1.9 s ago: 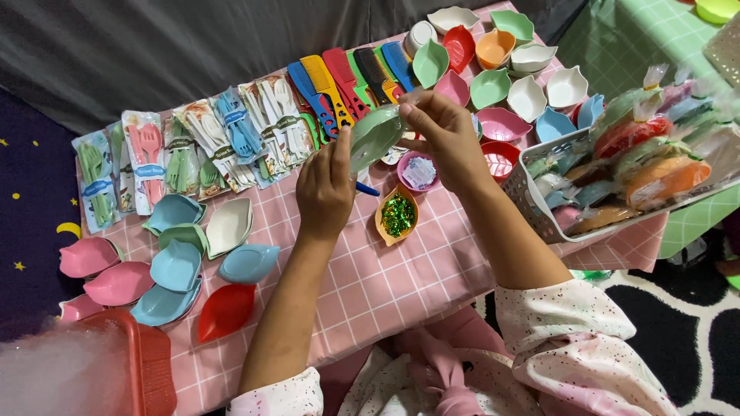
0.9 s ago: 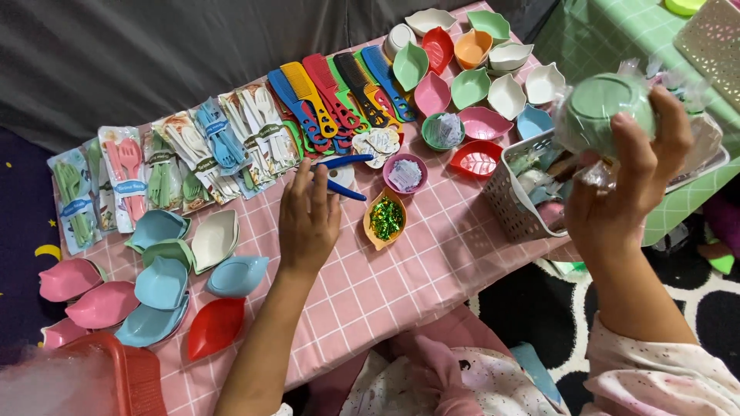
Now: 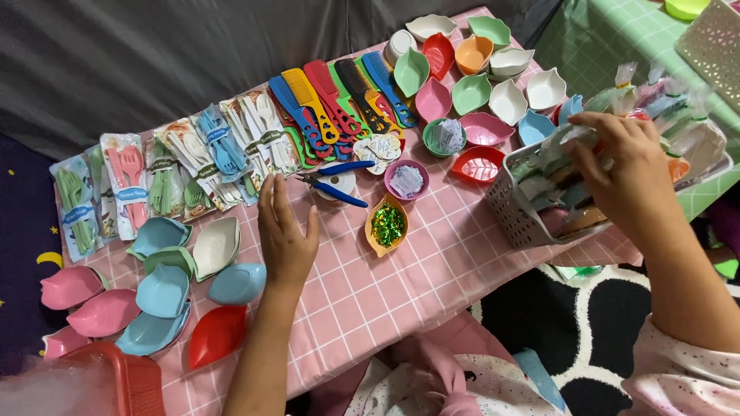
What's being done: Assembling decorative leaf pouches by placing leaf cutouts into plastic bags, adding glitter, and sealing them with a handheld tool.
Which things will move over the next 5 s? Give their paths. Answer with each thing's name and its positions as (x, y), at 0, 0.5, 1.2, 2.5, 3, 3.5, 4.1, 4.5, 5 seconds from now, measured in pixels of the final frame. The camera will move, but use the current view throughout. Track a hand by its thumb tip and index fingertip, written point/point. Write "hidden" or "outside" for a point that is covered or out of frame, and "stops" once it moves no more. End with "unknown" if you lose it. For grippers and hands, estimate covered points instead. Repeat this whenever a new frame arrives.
orange leaf-shaped dish: (474, 54) (474, 54) (474, 54) (474, 54) (474, 54) (474, 54) (476, 49) (455, 34) (330, 101)
small clear plastic bag: hidden hidden hidden hidden hidden (195, 366) (245, 298) (287, 270) (336, 259)
left hand: (311, 205)/(280, 178) (271, 207)/(226, 183) (273, 206)/(223, 178) outside unknown
right hand: (572, 148)/(572, 123) (572, 141)/(579, 117) (577, 142)/(594, 136) (527, 177)/(545, 167) (380, 146)/(388, 137) (467, 81)/(489, 76) (464, 76)/(475, 59) (476, 54)/(471, 39) (390, 87)/(381, 72)

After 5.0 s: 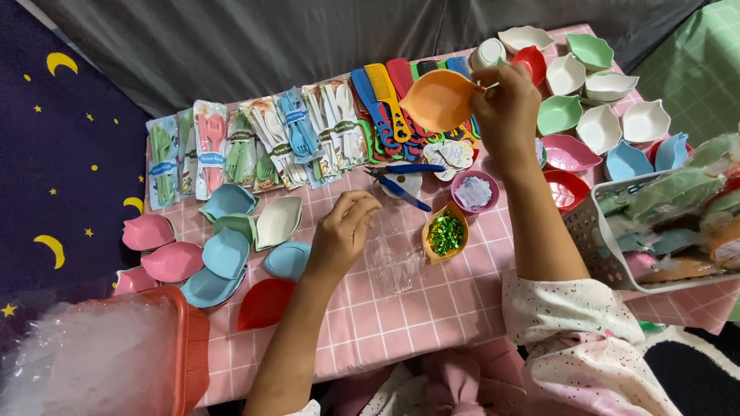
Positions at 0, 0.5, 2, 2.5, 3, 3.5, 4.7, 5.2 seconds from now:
orange leaf-shaped dish: (439, 101) (407, 114) (376, 164) (378, 160) (364, 180) (372, 212) (386, 219) (376, 207)
small clear plastic bag: (391, 257) (395, 254) (379, 256) (381, 253) (388, 264) (381, 258) (386, 239) (378, 230)
left hand: (369, 212)/(378, 205) (368, 201)/(375, 202) (358, 206)/(365, 207) (353, 205)/(360, 205) (352, 207)/(359, 208) (353, 206)/(357, 207) (370, 210)/(385, 205) (357, 202)/(373, 192)
right hand: (478, 95)/(472, 79) (408, 155)/(405, 103) (391, 161)/(377, 117) (400, 152)/(394, 113) (388, 170)/(373, 137) (377, 178)/(367, 171) (390, 183)/(383, 182) (535, 122)/(544, 116)

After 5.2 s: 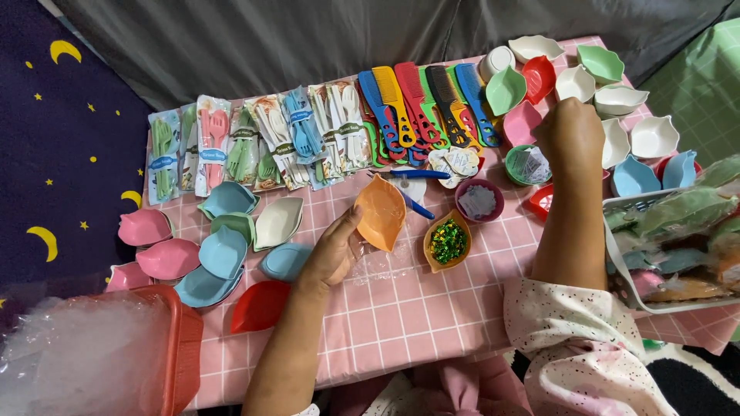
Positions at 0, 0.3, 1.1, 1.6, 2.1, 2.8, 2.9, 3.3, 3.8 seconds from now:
orange leaf-shaped dish: (379, 213) (379, 212) (381, 214) (388, 219) (391, 226) (387, 217) (387, 216) (386, 226) (386, 232)
small white paper label: hidden hidden (488, 110) (404, 166) (391, 201) (385, 219) (386, 216) (385, 226) (385, 232)
left hand: (359, 206)/(375, 196) (358, 205)/(374, 196) (358, 208)/(373, 197) (365, 212)/(382, 205) (375, 207)/(390, 204) (365, 205)/(384, 209) (365, 207)/(382, 201) (364, 207)/(380, 192) (361, 206)/(380, 195)
right hand: (542, 132)/(551, 126) (535, 148)/(546, 137) (502, 125)/(481, 98) (419, 160)/(401, 152) (401, 191)/(392, 187) (395, 196)/(399, 194) (398, 193)/(403, 193) (391, 191)/(388, 190) (392, 205)/(395, 198)

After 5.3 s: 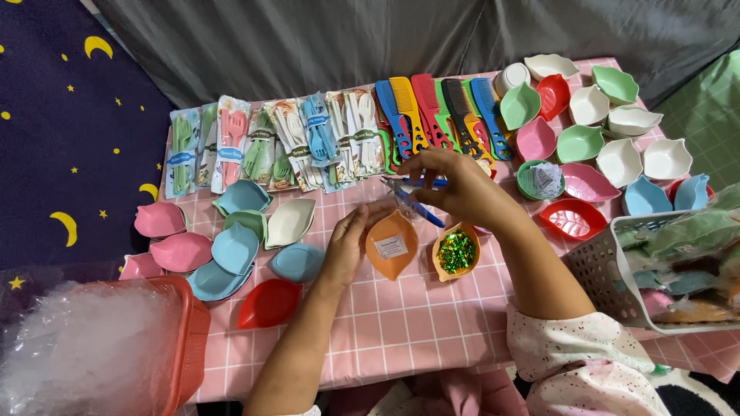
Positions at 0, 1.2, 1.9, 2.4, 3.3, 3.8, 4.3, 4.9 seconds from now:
orange leaf-shaped dish: (392, 245) (393, 271) (393, 264) (404, 262) (388, 246) (400, 242) (397, 252) (406, 256)
small clear plastic bag: (392, 243) (393, 262) (392, 255) (402, 258) (388, 240) (398, 238) (396, 247) (404, 253)
small white paper label: (391, 246) (391, 272) (387, 264) (398, 266) hidden hidden (390, 261) (404, 270)
left hand: (362, 205)/(389, 199) (372, 226)/(383, 228) (388, 227)/(393, 225) (394, 235)/(401, 233) (377, 219)/(378, 212) (380, 224)/(378, 219) (376, 224)/(379, 222) (390, 231)/(384, 221)
right hand: (413, 195)/(401, 180) (400, 217)/(387, 226) (398, 230)/(395, 231) (398, 231)/(390, 226) (398, 222)/(394, 223) (395, 223)/(388, 224) (393, 226)/(390, 227) (392, 217)/(380, 206)

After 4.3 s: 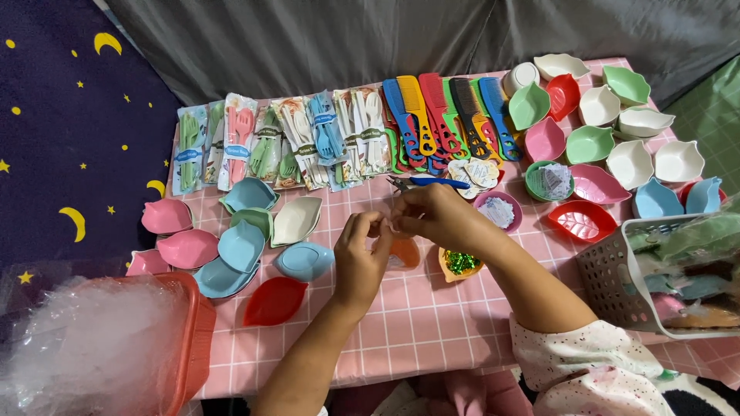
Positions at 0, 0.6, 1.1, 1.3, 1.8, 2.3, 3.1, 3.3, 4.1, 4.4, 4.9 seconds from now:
orange leaf-shaped dish: (402, 252) (412, 256) (416, 251) (405, 241) (390, 252) (389, 257) (394, 257) (398, 252) (396, 251) (395, 258) (395, 238)
small white paper label: (395, 261) (409, 270) (423, 262) (412, 252) (387, 266) (387, 269) (388, 273) (393, 263) (391, 261) (394, 269) hidden
left hand: (382, 223)/(385, 221) (396, 230)/(389, 220) (391, 226)/(392, 222) (382, 221)/(382, 222) (381, 222)/(381, 224) (389, 227)/(384, 219) (376, 220)/(378, 223) stops
right hand: (399, 226)/(396, 227) (398, 217)/(386, 205) (398, 216)/(379, 196) (401, 216)/(388, 193) (391, 224)/(392, 224) (396, 218)/(386, 217) (389, 225)/(388, 226) (393, 219)/(389, 220) (389, 222)/(390, 216) (387, 229)/(393, 222) (389, 219)/(393, 214)

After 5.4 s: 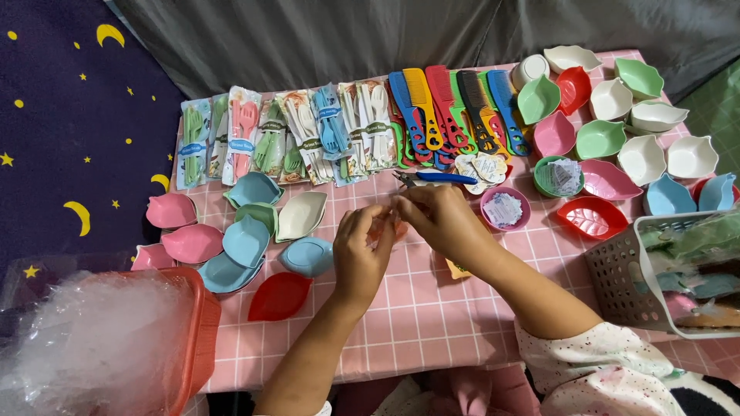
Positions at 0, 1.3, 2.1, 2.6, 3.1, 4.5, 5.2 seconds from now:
orange leaf-shaped dish: (392, 229) (371, 221) (376, 221) (374, 225) (375, 239) (400, 248) (371, 243)
small clear plastic bag: (392, 226) (369, 219) (374, 219) (371, 223) (376, 242) (400, 251) (371, 246)
small white paper label: hidden hidden hidden hidden (384, 254) (403, 271) (369, 262)
blue-handled cutting pliers: (428, 183) (428, 183) (428, 183) (428, 183) (428, 183) (439, 160) (448, 185)
left hand: (388, 218)/(389, 210) (342, 199)/(347, 194) (343, 196)/(347, 193) (344, 197)/(354, 197) (354, 203)/(363, 205) (400, 208)/(399, 207) (383, 201)/(384, 202)
right hand: (397, 204)/(396, 213) (371, 255)/(368, 187) (388, 251)/(372, 191) (381, 257)/(370, 196) (426, 227)/(427, 166) (422, 195)/(441, 152) (429, 195)/(432, 192)

